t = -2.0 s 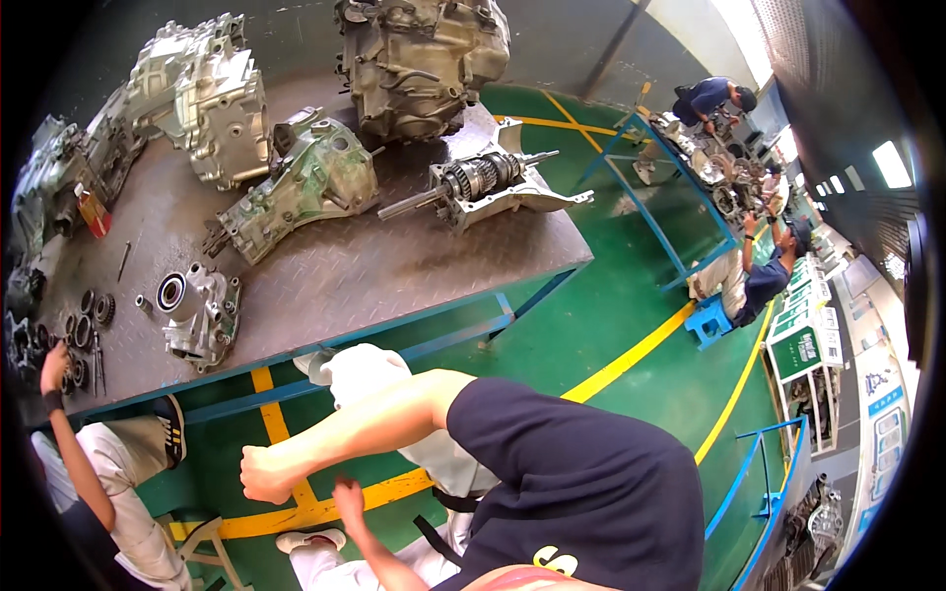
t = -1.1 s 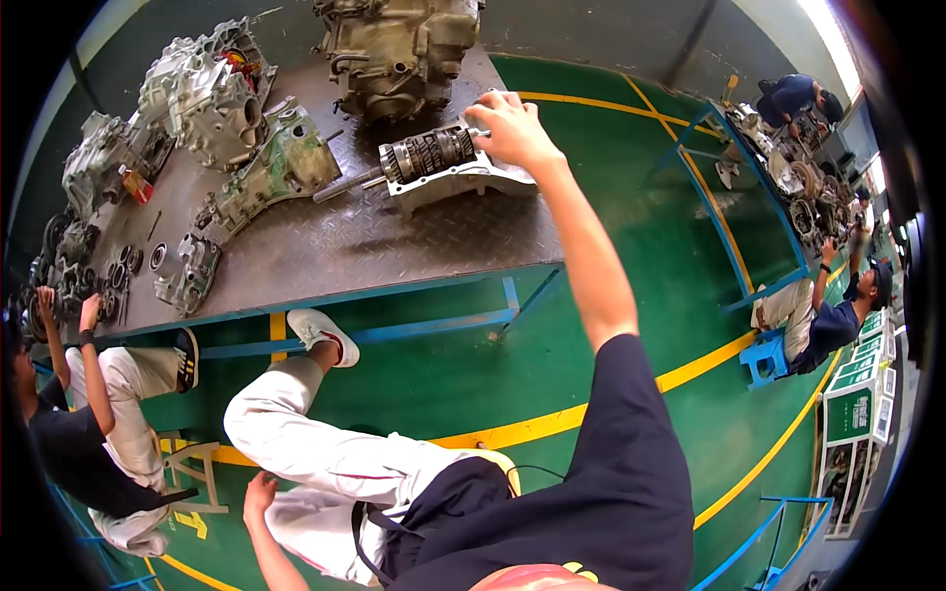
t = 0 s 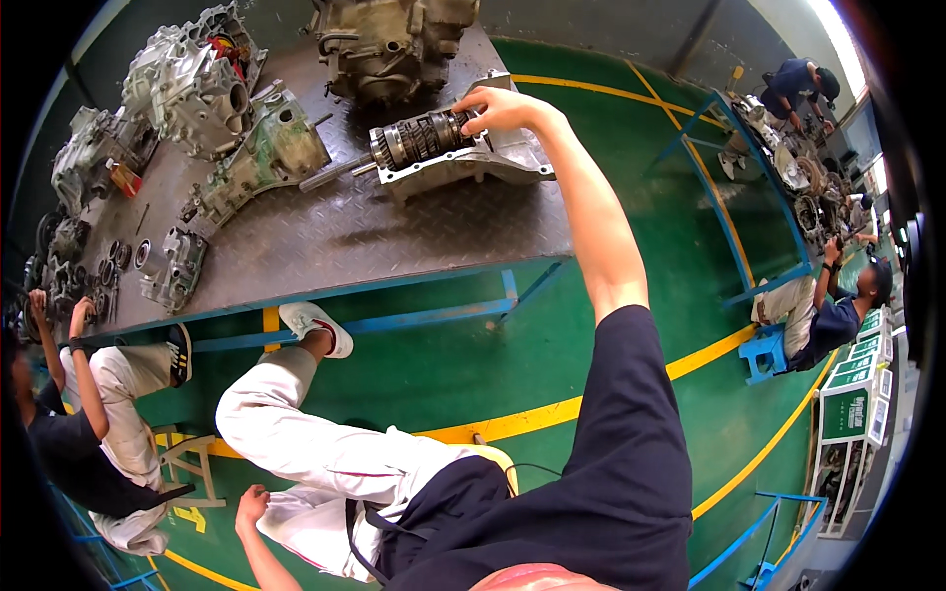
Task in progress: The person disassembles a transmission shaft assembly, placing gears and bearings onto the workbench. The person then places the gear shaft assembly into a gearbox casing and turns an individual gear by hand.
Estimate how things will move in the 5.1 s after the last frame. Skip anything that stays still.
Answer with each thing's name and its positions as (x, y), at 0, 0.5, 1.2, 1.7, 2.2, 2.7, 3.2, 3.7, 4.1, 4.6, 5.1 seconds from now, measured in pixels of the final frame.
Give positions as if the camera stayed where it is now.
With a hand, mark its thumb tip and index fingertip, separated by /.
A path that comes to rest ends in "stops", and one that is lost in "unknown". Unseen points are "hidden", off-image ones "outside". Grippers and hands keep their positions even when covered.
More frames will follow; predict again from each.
short input shaft with gear: (455, 119) (455, 119) (455, 119) (455, 119) (455, 119) (455, 119) (455, 119) (455, 119) (455, 119) (474, 115) (474, 109)
left hand: (265, 494)/(263, 488) (267, 488)/(264, 482) (270, 494)/(267, 487) (272, 492)/(269, 486) (270, 489)/(267, 482) (271, 498)/(269, 492) (270, 496)/(267, 490) (271, 496)/(268, 490) (217, 451)/(213, 440) (339, 195)/(337, 171) (356, 190)/(342, 186)
right hand: (468, 135)/(455, 111) (462, 132)/(452, 113) (459, 129)/(447, 112) (469, 142)/(453, 112) (464, 139)/(453, 110) (464, 147)/(447, 110) (461, 147)/(442, 111) (467, 148)/(450, 113) (473, 130)/(469, 99) (515, 130)/(516, 124) (519, 134)/(521, 129)

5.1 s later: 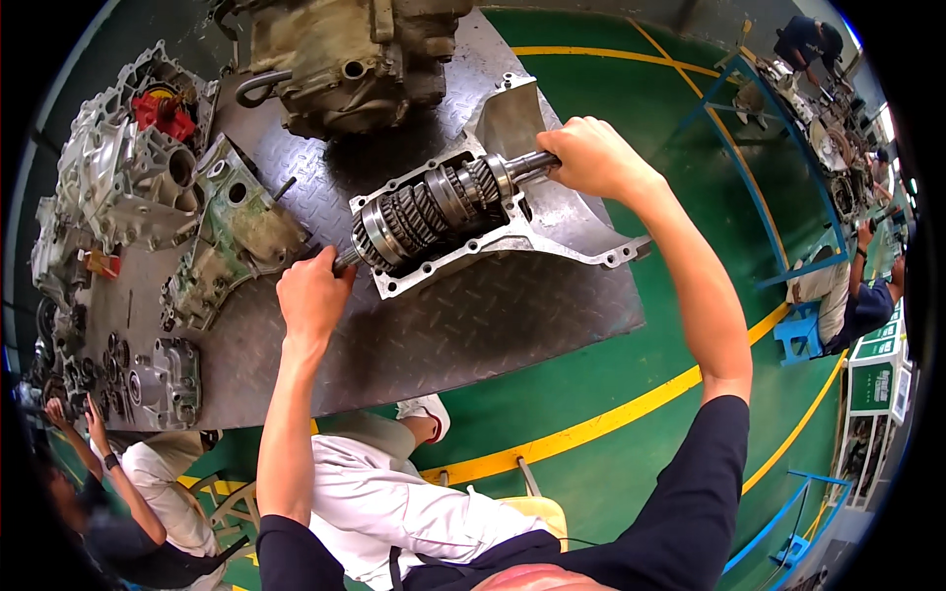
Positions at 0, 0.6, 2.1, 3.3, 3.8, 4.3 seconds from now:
short input shaft with gear: (504, 174) (515, 173) (521, 170) (582, 144) (612, 154) (521, 154)
right hand: (558, 167)/(560, 159) (563, 167)/(565, 158) (572, 161)/(574, 151) (621, 139)/(619, 133) (589, 162)/(582, 152) (586, 152)/(592, 147)

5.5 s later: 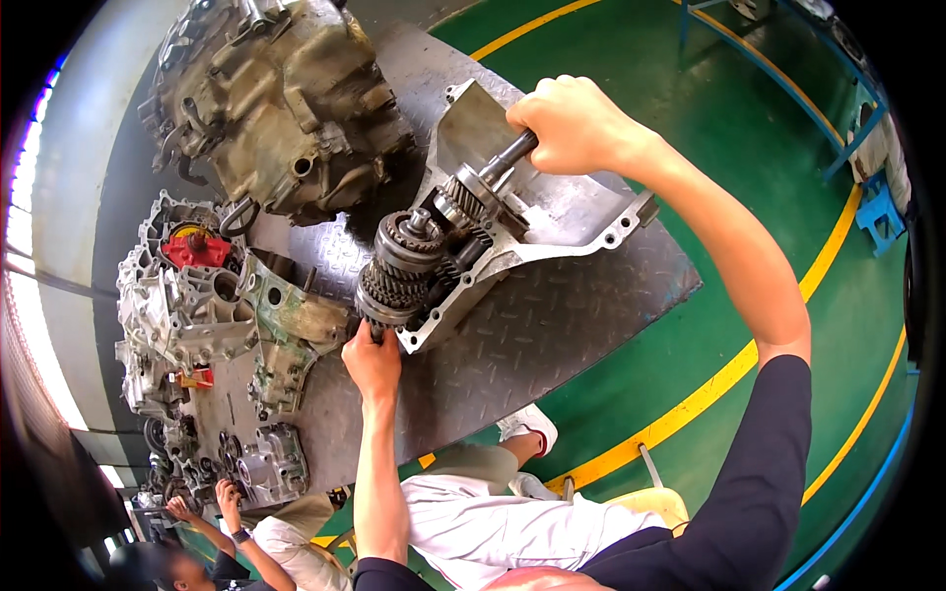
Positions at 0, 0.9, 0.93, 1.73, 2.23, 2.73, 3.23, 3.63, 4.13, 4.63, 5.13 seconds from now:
long main shaft with gear stack: (399, 270) (416, 270) (417, 270) (427, 265) (416, 274) (414, 273) (414, 273) (416, 270) (433, 255) (412, 276) (412, 276)
short input shaft with gear: (482, 183) (476, 176) (475, 178) (484, 188) hidden hidden hidden hidden (505, 173) (528, 142) hidden
left hand: (385, 328)/(377, 321) (401, 323)/(384, 333) (401, 324)/(384, 334) (398, 324)/(381, 328) (397, 325)/(380, 326) (394, 325)/(378, 325) (393, 324)/(378, 324) (391, 322)/(377, 323) (395, 318)/(384, 317) (392, 330)/(373, 319) (369, 555)/(367, 553)
right hand: (550, 142)/(548, 137) (537, 127)/(532, 122) (535, 128)/(530, 123) (516, 148)/(510, 137) (463, 256)/(413, 223) (461, 253)/(417, 217) (459, 255)/(420, 222) (454, 261)/(416, 221) (527, 117)/(564, 129) (532, 69)/(534, 61) (147, 456)/(145, 463)

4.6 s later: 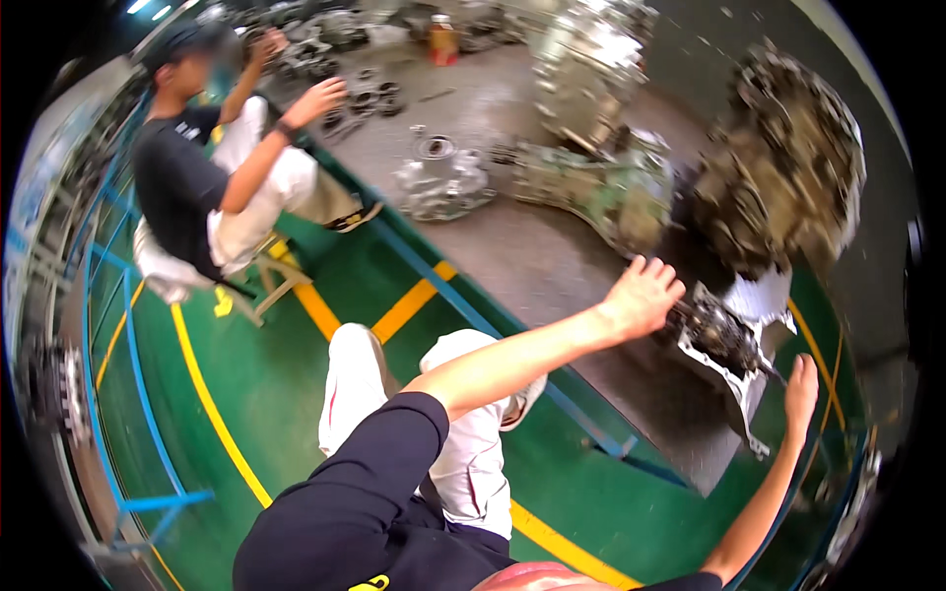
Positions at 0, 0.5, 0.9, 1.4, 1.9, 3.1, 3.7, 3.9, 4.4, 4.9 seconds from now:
left hand: (657, 307)/(664, 291) (343, 310)/(342, 306) (323, 315)/(326, 314) (354, 311)/(359, 309) (374, 320)/(382, 313) (366, 308)/(371, 304) (363, 304)/(365, 300) stops
right hand: (800, 358)/(801, 355) (607, 86)/(582, 70) (285, 233)/(280, 230) (314, 255)/(316, 251) (335, 289)/(339, 288) (320, 281)/(323, 275) stops

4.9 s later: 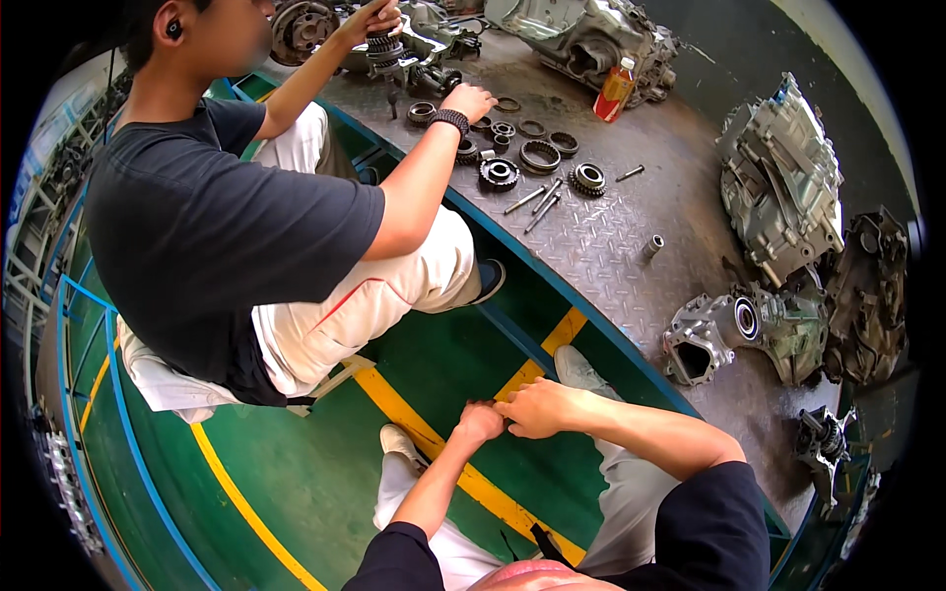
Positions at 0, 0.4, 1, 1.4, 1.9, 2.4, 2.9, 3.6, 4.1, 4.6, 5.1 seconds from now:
right hand: (515, 429)/(502, 409) (500, 412)/(495, 400) (412, 55)/(435, 67) (550, 389)/(572, 384) (527, 397)/(515, 376) (484, 161)/(442, 131) (556, 431)/(539, 402) (545, 450)/(531, 419) (547, 452)/(529, 422) (504, 257)/(482, 218) (469, 151)/(439, 129)

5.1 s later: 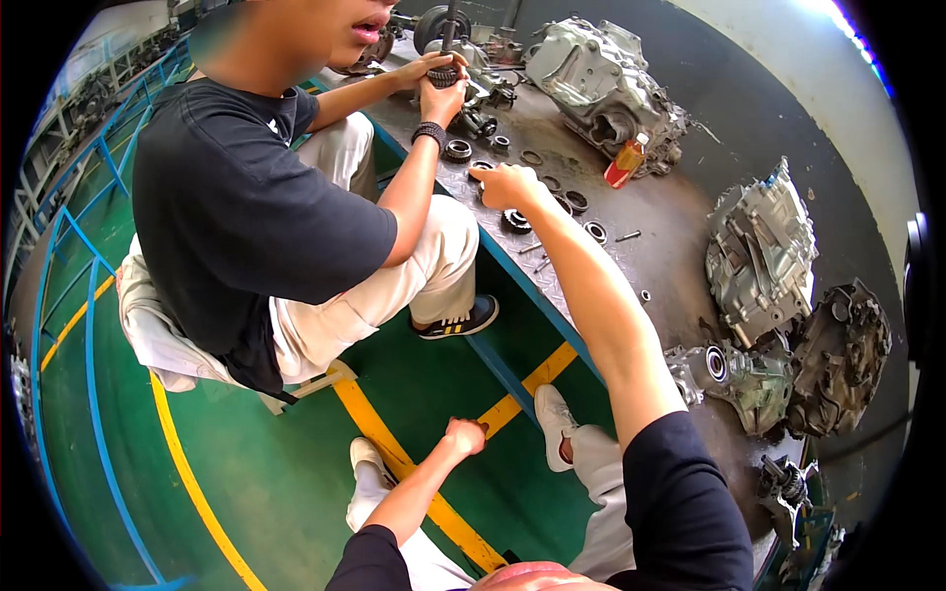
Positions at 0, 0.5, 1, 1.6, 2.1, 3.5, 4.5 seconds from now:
left hand: (481, 440)/(483, 431) (475, 451)/(474, 439) (467, 479)/(467, 466) (469, 481)/(471, 470) (473, 482)/(473, 472) (471, 482)/(470, 471) (515, 517)/(510, 509)
right hand: (496, 193)/(473, 168) (549, 419)/(547, 407) (521, 401)/(525, 394) (510, 407)/(512, 399) (512, 407)/(513, 398) (510, 404)/(511, 391) (710, 579)/(713, 569)

